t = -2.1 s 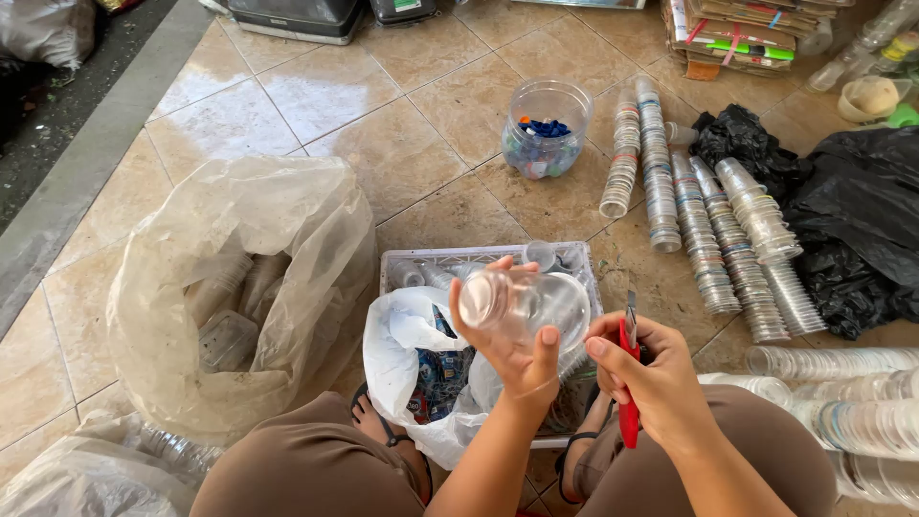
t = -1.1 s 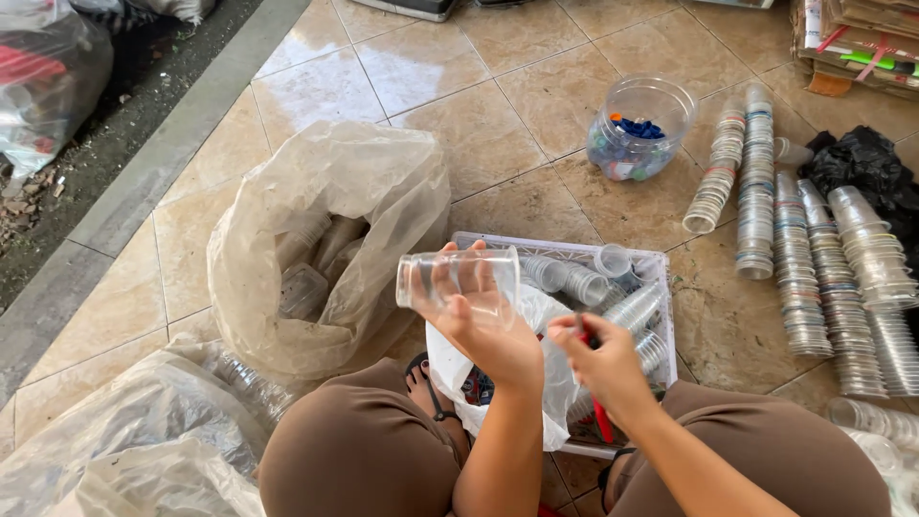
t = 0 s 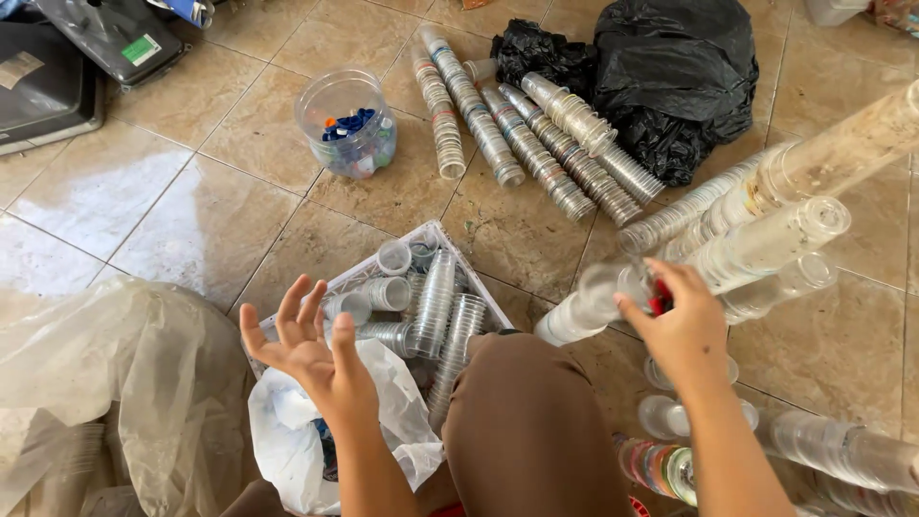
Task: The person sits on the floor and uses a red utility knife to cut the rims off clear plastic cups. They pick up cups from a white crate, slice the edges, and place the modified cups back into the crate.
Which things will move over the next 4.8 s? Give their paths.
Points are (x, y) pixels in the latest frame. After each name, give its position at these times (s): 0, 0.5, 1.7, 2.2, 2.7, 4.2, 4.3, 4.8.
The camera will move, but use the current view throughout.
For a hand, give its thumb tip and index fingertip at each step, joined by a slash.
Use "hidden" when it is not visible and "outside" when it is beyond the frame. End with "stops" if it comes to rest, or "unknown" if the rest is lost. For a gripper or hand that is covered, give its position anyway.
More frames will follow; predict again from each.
red utility knife: (659, 299) (655, 290) (440, 264) (438, 263) (454, 257) (398, 308) (399, 311) (400, 318)
clear plastic cup: (610, 292) (579, 313) hidden hidden hidden hidden hidden hidden
clear plastic cup: hidden hidden (437, 363) (416, 338) (389, 277) (293, 324) (292, 324) (305, 318)
left hand: (343, 320)/(252, 306) (365, 306)/(339, 287) (446, 365)/(438, 374) (434, 337)/(406, 353) (354, 292)/(393, 278) (301, 342)/(281, 304) (306, 343)/(278, 309) (312, 341)/(285, 300)
right hand: (620, 300)/(648, 264) (616, 266)/(629, 237) (394, 252)/(394, 237) (395, 255)/(390, 242) (407, 265)/(406, 250) (369, 312)/(363, 280) (374, 317)/(361, 282) (373, 326)/(361, 295)

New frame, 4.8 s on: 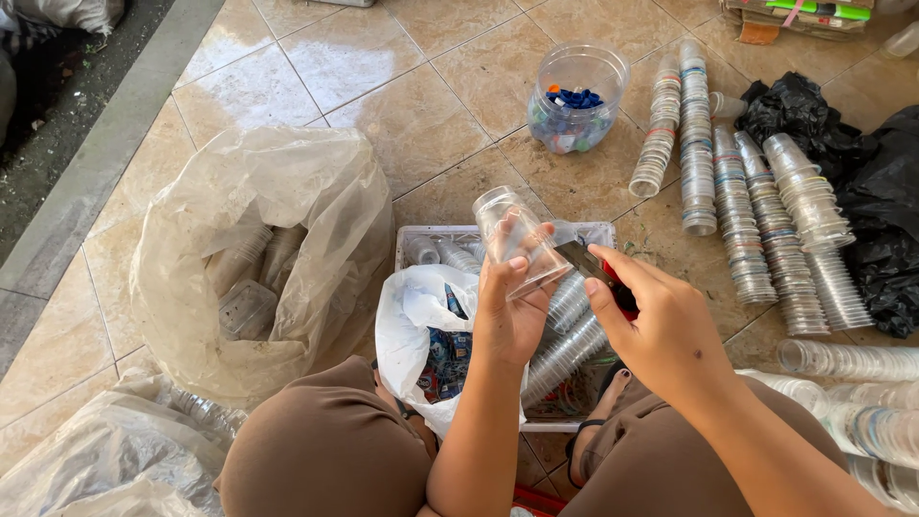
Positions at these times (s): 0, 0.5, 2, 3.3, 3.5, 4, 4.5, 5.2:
left hand: (520, 262)/(508, 216) (525, 265)/(511, 220) (539, 289)/(512, 215) (529, 283)/(501, 214) (533, 280)/(501, 216) (543, 280)/(499, 223) (536, 274)/(489, 224) (556, 269)/(490, 227)
right hand: (592, 282)/(588, 249) (601, 282)/(592, 272) (604, 302)/(604, 284) (602, 301)/(607, 284) (601, 295)/(604, 281) (603, 279)/(589, 291) stops

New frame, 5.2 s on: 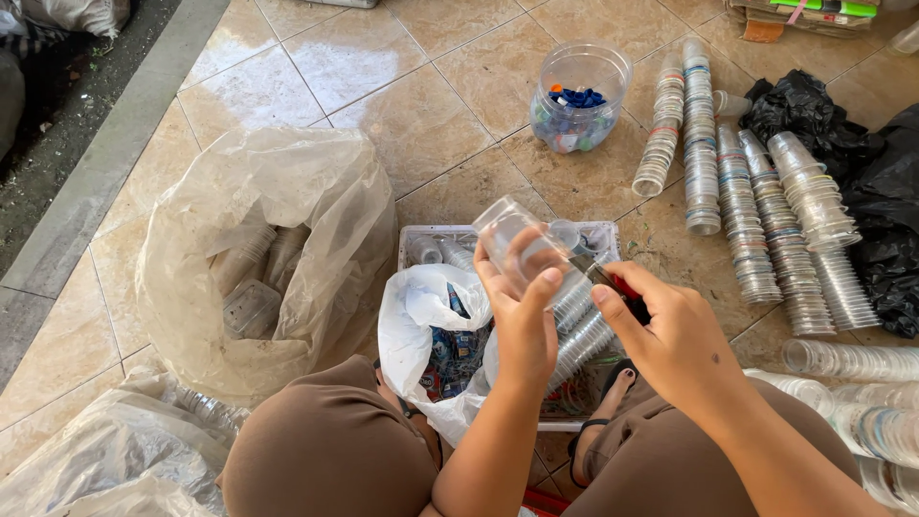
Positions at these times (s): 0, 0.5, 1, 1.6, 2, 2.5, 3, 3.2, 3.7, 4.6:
red utility knife: (627, 297) (632, 294) (632, 296) (636, 298) (629, 302) (627, 293) (610, 312) (621, 298) (627, 292) (630, 291)
clear plastic cup: (524, 250) (538, 247) (530, 247) (535, 249) (518, 250) (527, 252) (490, 249) (502, 251) (517, 251) (522, 251)
left hand: (560, 269)/(493, 227) (532, 265)/(510, 223) (531, 270)/(496, 240) (548, 271)/(506, 215) (537, 269)/(488, 223) (553, 268)/(494, 231) (502, 259)/(462, 236) (510, 266)/(473, 233) (528, 271)/(485, 226) (542, 272)/(487, 234)
right hand: (605, 282)/(598, 285) (609, 282)/(606, 284) (609, 288)/(596, 297) (611, 292)/(601, 299) (608, 292)/(593, 300) (607, 287)/(590, 291) (594, 309)/(574, 312) (598, 294)/(591, 306) (608, 286)/(596, 304) (604, 286)/(591, 291)

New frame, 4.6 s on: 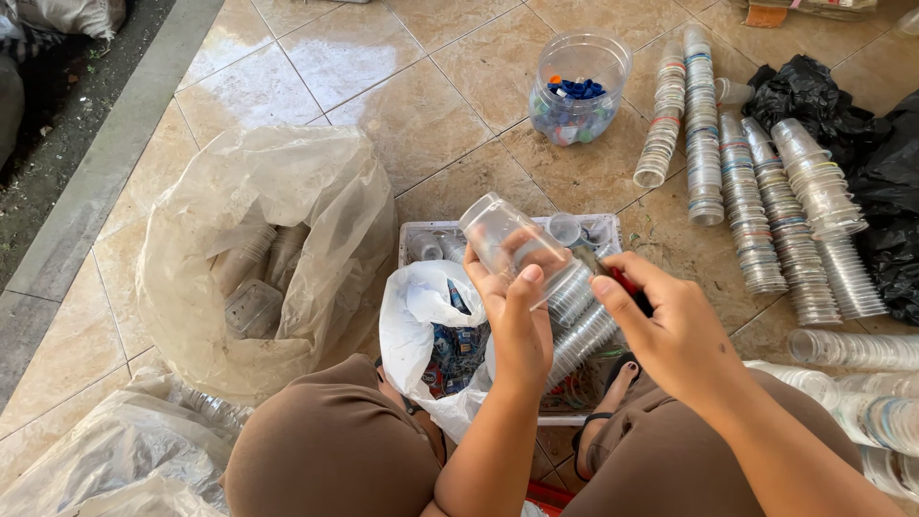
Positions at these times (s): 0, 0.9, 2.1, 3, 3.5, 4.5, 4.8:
red utility knife: (626, 287) (624, 290) (623, 288) (618, 289) (618, 289) (616, 297) (617, 323)
left hand: (536, 270)/(482, 232) (534, 273)/(470, 231) (537, 271)/(471, 229) (530, 268)/(473, 237) (539, 277)/(476, 235) (485, 256)/(517, 233) (504, 265)/(494, 225)
right hand: (600, 282)/(587, 287) (602, 283)/(586, 298) (599, 281)/(589, 288) (592, 284)/(577, 285) (577, 287)/(579, 291) (593, 266)/(588, 235) (581, 316)/(586, 248)

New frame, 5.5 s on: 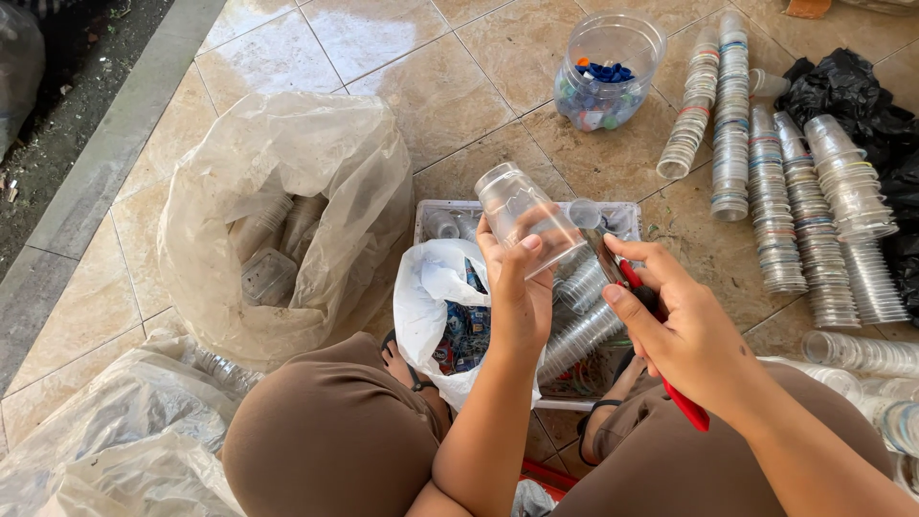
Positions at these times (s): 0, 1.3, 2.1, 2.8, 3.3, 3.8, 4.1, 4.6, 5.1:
clear plastic cup: (528, 220) (521, 220) (508, 219) (527, 219) (529, 222) (527, 224) (520, 226) (524, 219) (516, 217)
left hand: (532, 247)/(500, 202) (534, 252)/(485, 202) (517, 250)/(469, 201) (532, 254)/(489, 196) (538, 256)/(488, 198) (538, 253)/(484, 202) (533, 254)/(484, 207) (541, 251)/(481, 200) (528, 248)/(473, 199)

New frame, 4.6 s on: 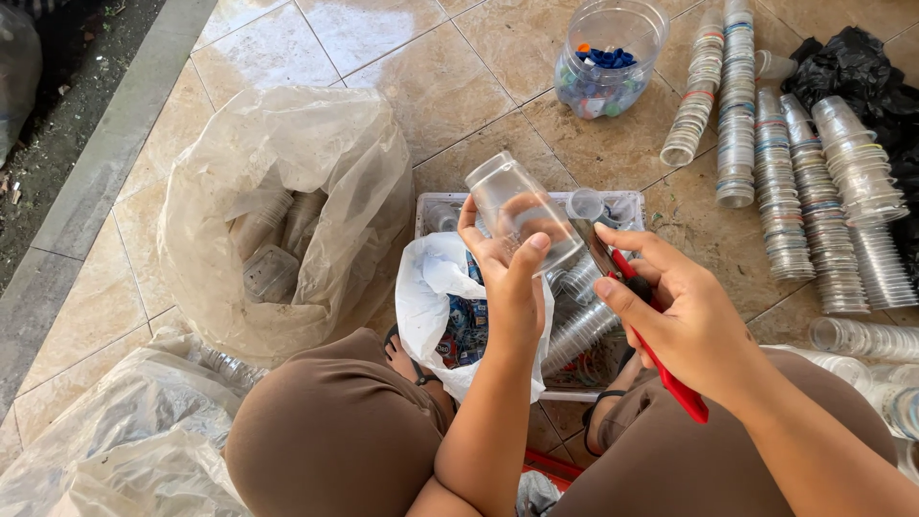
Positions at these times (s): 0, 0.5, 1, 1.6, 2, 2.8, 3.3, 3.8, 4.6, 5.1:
red utility knife: (643, 313) (645, 315) (642, 316) (643, 318) (643, 317) (641, 315) (638, 314) (635, 317) (658, 286) (576, 311)
clear plastic cup: (521, 213) (514, 211) (510, 210) (513, 208) (516, 214) (521, 215) (525, 217) (520, 217) (530, 234) (441, 230)
left hand: (539, 244)/(478, 194) (526, 242)/(471, 193) (526, 243)/(466, 189) (529, 242)/(462, 185) (535, 245)/(469, 189) (545, 244)/(469, 187) (538, 239)/(469, 190) (532, 234)/(461, 190) (528, 252)/(466, 208) (414, 251)/(403, 220)
right hand: (603, 295)/(597, 239) (604, 300)/(597, 242) (602, 306)/(593, 246) (603, 308)/(594, 248) (604, 303)/(595, 244) (601, 301)/(597, 241) (600, 305)/(595, 245) (595, 308)/(590, 247) (606, 279)/(612, 265) (546, 319)/(546, 319)

